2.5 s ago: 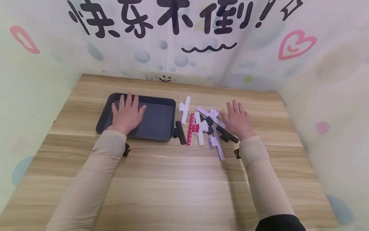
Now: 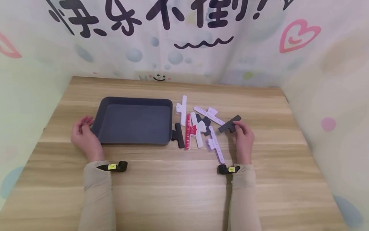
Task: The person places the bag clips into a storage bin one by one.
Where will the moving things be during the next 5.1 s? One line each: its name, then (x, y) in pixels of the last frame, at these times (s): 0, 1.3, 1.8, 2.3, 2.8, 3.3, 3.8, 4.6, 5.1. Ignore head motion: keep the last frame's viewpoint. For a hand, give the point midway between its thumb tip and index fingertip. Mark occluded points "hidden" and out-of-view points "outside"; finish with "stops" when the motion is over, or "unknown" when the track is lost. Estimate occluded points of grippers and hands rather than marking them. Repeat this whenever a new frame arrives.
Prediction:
black bag clip: (230, 124) (239, 123) (241, 125) (242, 129) (239, 129) (236, 127) (223, 122) (178, 124) (159, 121)
left hand: (87, 119) (94, 120) (93, 125) (97, 123) (98, 124) (98, 124) (97, 125) stops
right hand: (235, 124) (243, 121) (246, 124) (247, 123) (244, 125) (241, 125) (226, 123) (178, 122) (163, 117)

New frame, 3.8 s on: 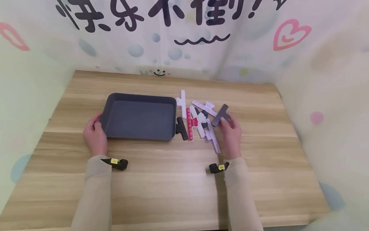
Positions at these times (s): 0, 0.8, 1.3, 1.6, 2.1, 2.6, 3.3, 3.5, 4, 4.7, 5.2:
black bag clip: (220, 116) (177, 117) (160, 114) (155, 112) (152, 116) (150, 122) stops
right hand: (222, 116) (178, 115) (163, 110) (157, 110) (153, 115) (150, 118) (151, 121) (151, 119) (160, 115) (207, 131) (204, 139)

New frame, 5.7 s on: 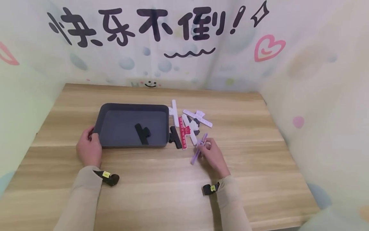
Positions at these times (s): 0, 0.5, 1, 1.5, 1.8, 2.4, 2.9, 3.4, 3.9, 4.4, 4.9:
long lilac bag clip: (199, 148) (195, 146) (194, 145) (198, 141) (198, 136) (181, 133) (166, 133) (164, 129) (161, 127) (160, 124) (159, 127)
right hand: (199, 144) (199, 142) (198, 141) (203, 139) (204, 136) (188, 133) (174, 132) (170, 129) (167, 128) (164, 128) (162, 130)

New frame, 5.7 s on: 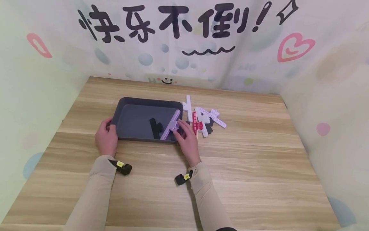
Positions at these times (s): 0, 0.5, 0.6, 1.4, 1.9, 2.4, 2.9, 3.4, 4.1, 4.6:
right hand: (175, 126) (175, 128) (177, 128) (196, 127) (201, 130) stops

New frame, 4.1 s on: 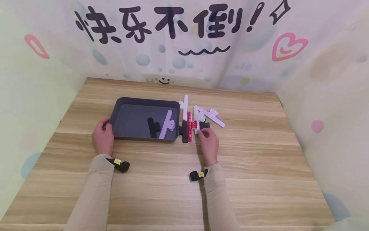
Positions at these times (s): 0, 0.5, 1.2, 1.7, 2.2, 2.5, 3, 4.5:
dark gray bag clip: (204, 126) (203, 126) (202, 130) (202, 127) (200, 123) (200, 122) (196, 123) (184, 124)
right hand: (198, 131) (199, 130) (205, 128) (207, 127) (206, 124) (206, 124) (202, 124) (188, 125)

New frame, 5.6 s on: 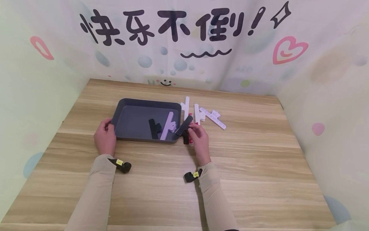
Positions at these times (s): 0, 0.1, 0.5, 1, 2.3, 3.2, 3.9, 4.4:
dark gray bag clip: (184, 126) (184, 126) (183, 126) (183, 122) (159, 118) stops
right hand: (188, 127) (188, 127) (187, 128) (186, 123) (162, 116) (161, 117) (161, 119) (172, 114)

